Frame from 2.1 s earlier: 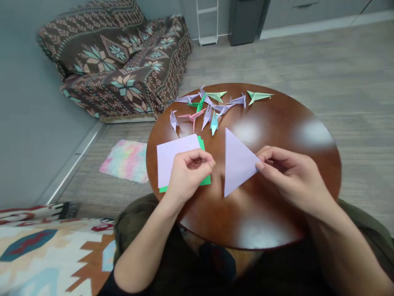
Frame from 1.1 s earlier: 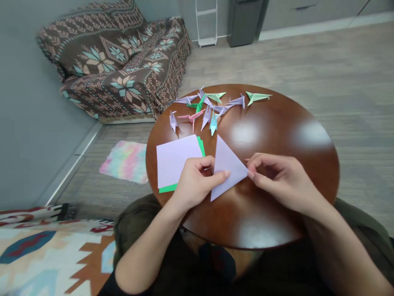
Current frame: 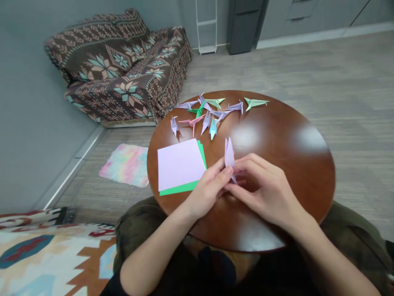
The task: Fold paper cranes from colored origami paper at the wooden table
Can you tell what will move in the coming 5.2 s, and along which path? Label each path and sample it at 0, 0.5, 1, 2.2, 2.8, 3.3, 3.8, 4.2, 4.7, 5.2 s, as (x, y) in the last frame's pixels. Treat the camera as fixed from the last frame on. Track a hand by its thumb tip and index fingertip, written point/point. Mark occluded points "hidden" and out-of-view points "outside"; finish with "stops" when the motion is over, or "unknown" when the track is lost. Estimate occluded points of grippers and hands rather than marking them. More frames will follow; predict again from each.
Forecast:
folded lavender origami paper: (230, 160) (228, 167) (229, 168) (235, 170) (233, 159) (219, 133) (221, 133) (221, 132) (222, 135) (217, 129)
left hand: (236, 167)/(246, 158) (219, 152)/(245, 165) (239, 174)/(235, 171) (231, 172)/(231, 175) (234, 163)/(229, 162) (222, 134)/(217, 133) (221, 135)/(221, 136) (220, 135)/(222, 136) (222, 145)/(225, 121) (222, 134)/(233, 118)
right hand: (228, 183)/(232, 179) (227, 186)/(231, 178) (243, 173)/(237, 176) (238, 175)/(240, 182) (235, 164)/(237, 168) (223, 135)/(223, 138) (226, 136)/(221, 136) (228, 135)/(221, 136) (229, 136)/(220, 138) (236, 132)/(230, 129)

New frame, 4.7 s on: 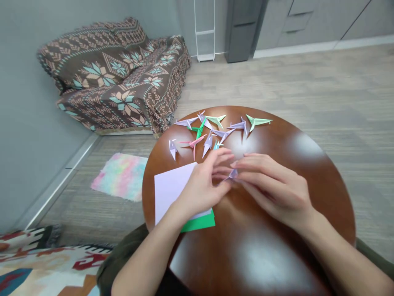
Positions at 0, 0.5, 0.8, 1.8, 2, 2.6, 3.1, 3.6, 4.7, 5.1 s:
folded lavender origami paper: (233, 174) (228, 168) (229, 168) (232, 186) (243, 192) (242, 191) (244, 195) (233, 181) (251, 211) (245, 193)
left hand: (232, 182)/(235, 154) (234, 176)/(246, 156) (236, 178)/(247, 158) (235, 179)/(232, 178) (239, 182)/(237, 183) (238, 181)/(239, 182) (242, 186)/(239, 189) (230, 172)/(226, 172) (247, 196)/(235, 203) (240, 181)/(235, 188)
right hand: (243, 179)/(232, 184) (250, 173)/(245, 175) (250, 173)/(243, 174) (245, 179)/(253, 181) (248, 173)/(258, 155) (251, 165)/(255, 170) (250, 165)/(254, 172) (257, 159)/(260, 166) (247, 174)/(250, 179) (241, 179)/(241, 184)

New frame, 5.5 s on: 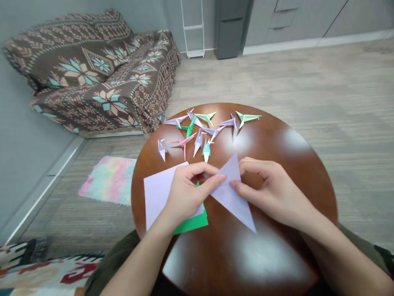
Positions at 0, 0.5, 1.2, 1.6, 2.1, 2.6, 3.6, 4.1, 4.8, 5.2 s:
folded lavender origami paper: (233, 190) (230, 180) (230, 185) (234, 189) (235, 198) (234, 199) (230, 198) (217, 192) (220, 213) (220, 214)
left hand: (227, 178)/(223, 184) (216, 172)/(216, 167) (228, 185)/(221, 185) (222, 189)/(218, 192) (203, 202)/(208, 203) (201, 202)/(205, 206) (219, 200)/(213, 205) (208, 189)/(198, 195) (223, 179)/(222, 183) (223, 178)/(224, 184)
right hand: (231, 183)/(234, 191) (233, 178)/(228, 173) (228, 183)/(221, 176) (227, 188)/(222, 186) (227, 198)/(222, 194) (228, 195)/(225, 197) (229, 200)/(228, 208) (238, 179)/(240, 182) (226, 200)/(233, 209) (225, 201)/(233, 211)

